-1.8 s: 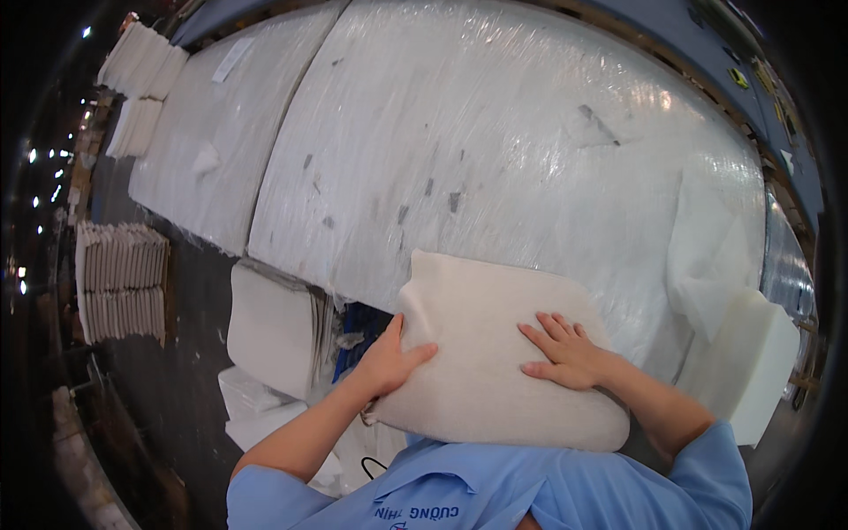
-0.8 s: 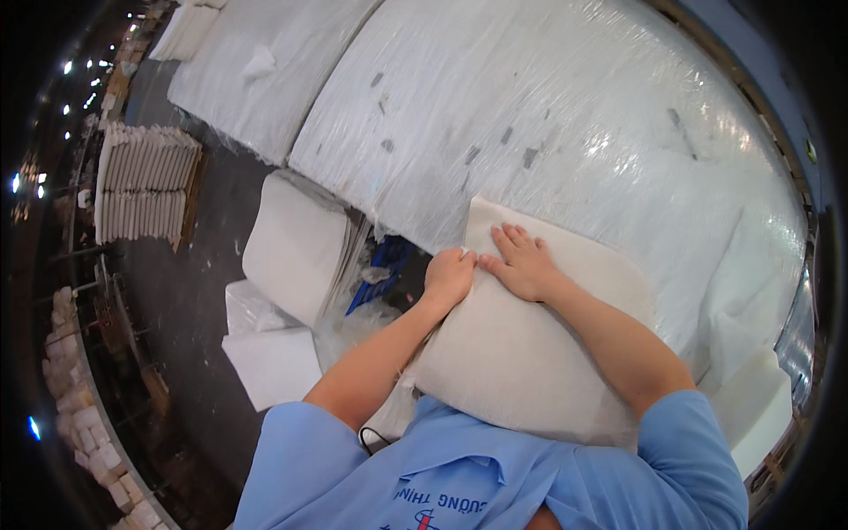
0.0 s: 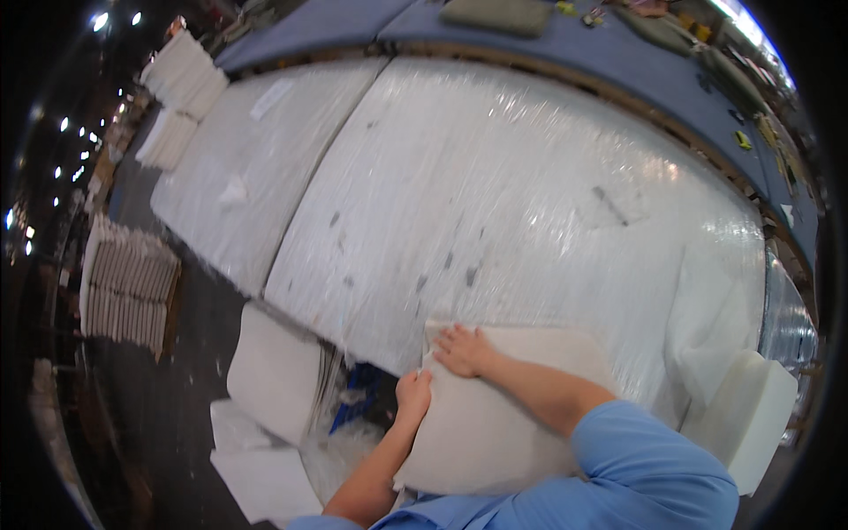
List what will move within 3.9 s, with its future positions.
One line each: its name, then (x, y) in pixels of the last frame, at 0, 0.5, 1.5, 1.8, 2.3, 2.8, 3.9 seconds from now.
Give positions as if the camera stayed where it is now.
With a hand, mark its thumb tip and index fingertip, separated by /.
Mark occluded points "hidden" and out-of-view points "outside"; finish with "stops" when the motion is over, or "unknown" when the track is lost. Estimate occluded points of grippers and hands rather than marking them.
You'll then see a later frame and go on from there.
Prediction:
beige fabric-covered seat cushion: (504, 408) (510, 397) (540, 402) (508, 358) (532, 370) (447, 347) (510, 449)
left hand: (429, 368)/(427, 375) (428, 360)/(421, 367) (467, 377)/(478, 388) (439, 293)/(441, 299) (489, 405)/(480, 331) (310, 279)/(330, 282) (360, 468)/(386, 473)
right hand: (438, 354)/(440, 337) (572, 325)/(574, 329) (670, 329)/(648, 338) (668, 311)/(646, 317) (664, 319)/(642, 327) (579, 329)/(543, 332) (666, 365)/(628, 383)

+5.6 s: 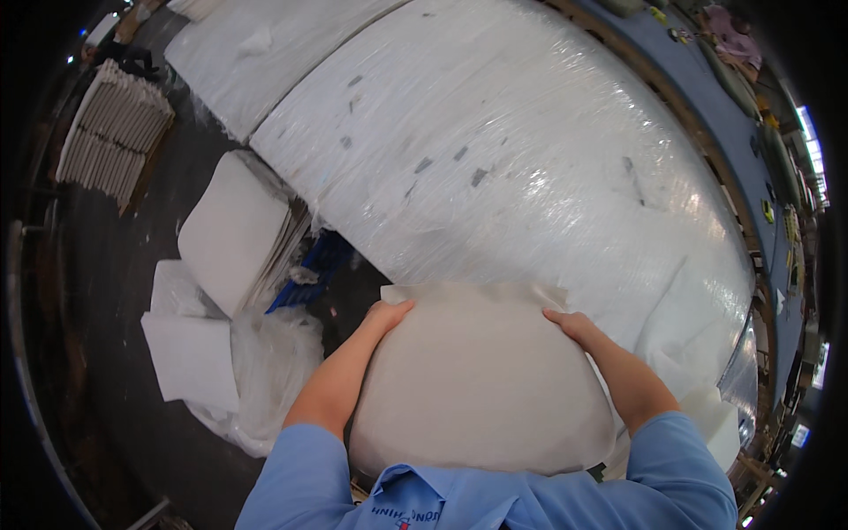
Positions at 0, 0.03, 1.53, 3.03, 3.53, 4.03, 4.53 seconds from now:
beige fabric-covered seat cushion: (480, 378) (479, 378) (487, 367) (476, 357) (480, 357) (479, 349) (476, 357)
left hand: (413, 305)/(393, 307) (412, 301)/(391, 300) (468, 275)/(468, 273) (426, 282)/(408, 281) (423, 271)/(408, 277) stops
right hand: (544, 312)/(558, 326) (546, 312)/(562, 322) (485, 294)/(492, 285) (536, 287)/(539, 286) (539, 273)/(540, 282) stops

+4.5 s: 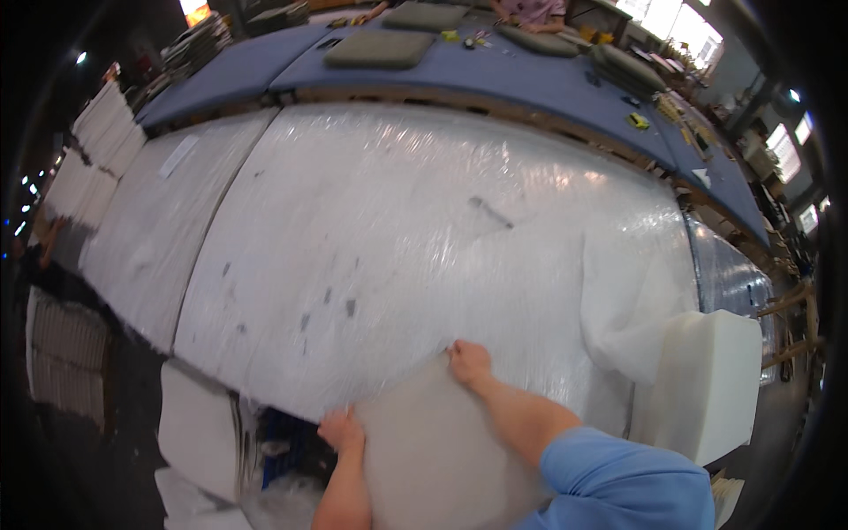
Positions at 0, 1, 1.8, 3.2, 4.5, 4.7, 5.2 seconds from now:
beige fabric-covered seat cushion: (440, 448) (450, 460) (455, 467) (442, 470) (535, 510) (545, 481) (546, 436)
left hand: (351, 403)/(345, 410) (354, 403)/(349, 412) (368, 447)/(350, 462) (334, 503)/(355, 491) outside/(528, 509) outside/(558, 516) (453, 474)/(462, 467)
right hand: (447, 346)/(456, 350) (450, 347)/(458, 350) (467, 381)/(500, 382) (501, 414)/(511, 391) (580, 458)/(540, 445) (571, 384)/(546, 375) (628, 333)/(613, 327)

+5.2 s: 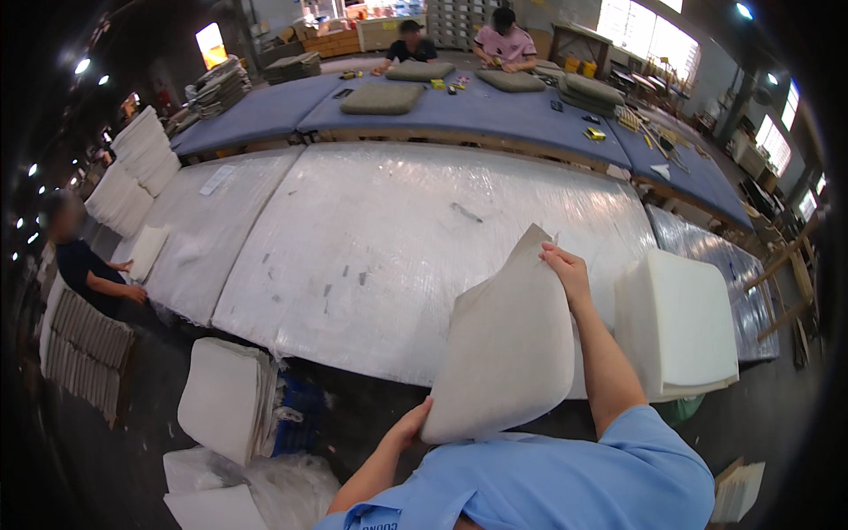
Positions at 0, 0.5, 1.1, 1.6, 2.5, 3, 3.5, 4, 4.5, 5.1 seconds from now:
beige fabric-covered seat cushion: (506, 347) (465, 377) (457, 395) (453, 403) (461, 399) (458, 404) (450, 395) (457, 396) (459, 403) (466, 402)
left hand: (437, 392)/(447, 398) (374, 403)/(377, 413) (382, 410)/(380, 405) (399, 380)/(377, 360) (429, 335)/(425, 340) (426, 344)/(419, 348) (390, 352)/(387, 356) (387, 353)/(379, 358) (373, 362)/(368, 367) (391, 376)/(388, 399)
right hand: (546, 252)/(538, 253) (548, 319)/(531, 327) (473, 329)/(475, 323) (461, 331)/(457, 328) (450, 324)/(456, 331) (451, 329)/(456, 331) (475, 321)/(479, 324) (482, 322)/(485, 323) (496, 321)/(500, 323) (490, 329)/(505, 340)

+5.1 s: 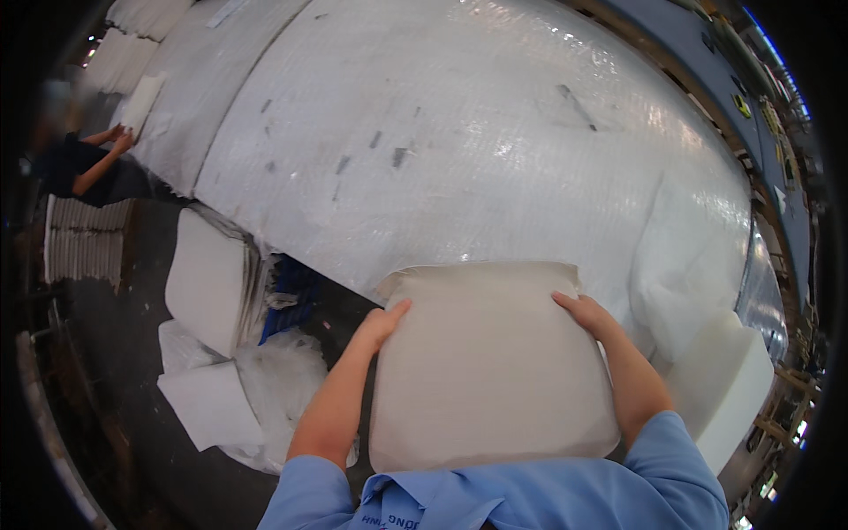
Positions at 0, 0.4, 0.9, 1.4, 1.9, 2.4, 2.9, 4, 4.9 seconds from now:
beige fabric-covered seat cushion: (488, 368) (485, 368) (496, 385) (512, 362) (513, 329) (507, 318) (651, 253) (574, 216) (529, 249)
left hand: (409, 301)/(397, 319) (402, 284)/(384, 298) (359, 377)/(388, 371) (316, 344)/(359, 329) (295, 321)/(348, 305) (295, 308)/(349, 309) (661, 361)/(638, 357) (543, 233)/(533, 181) (559, 88)/(520, 84)
right hand: (555, 292)/(562, 303) (554, 276)/(568, 291) (631, 369)/(598, 357) (668, 325)/(631, 320) (664, 282)/(629, 289) (620, 275)/(592, 273) (602, 292)/(571, 271) (633, 277)/(589, 222) (600, 87)/(576, 91)

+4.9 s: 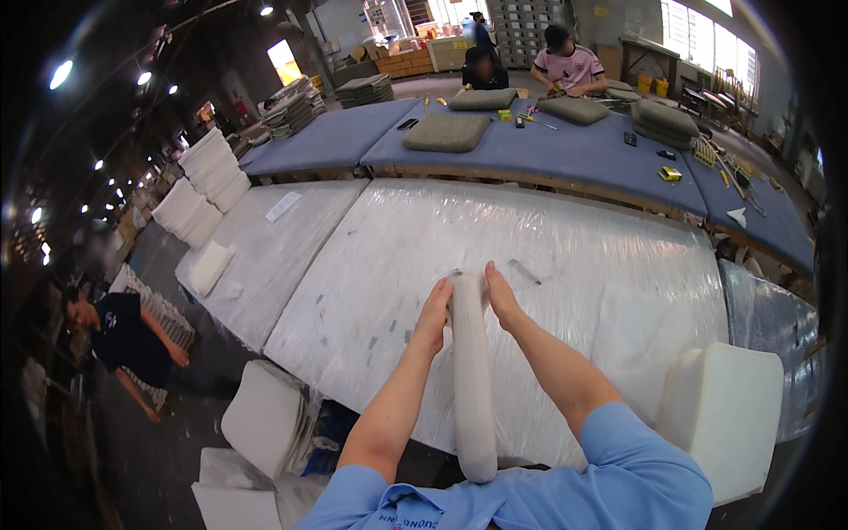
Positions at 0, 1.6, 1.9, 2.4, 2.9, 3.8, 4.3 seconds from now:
left hand: (453, 279)/(449, 279) (443, 268)/(454, 277) (447, 267)/(458, 281) (438, 265)/(452, 279) (452, 266)/(463, 278) (432, 260)/(451, 276) (446, 266)/(455, 280)
right hand: (489, 263)/(489, 268) (451, 248)/(462, 267) (457, 249)/(467, 262) (449, 252)/(458, 262) (458, 254)/(463, 257) (445, 260)/(450, 263) (448, 260)/(450, 263)

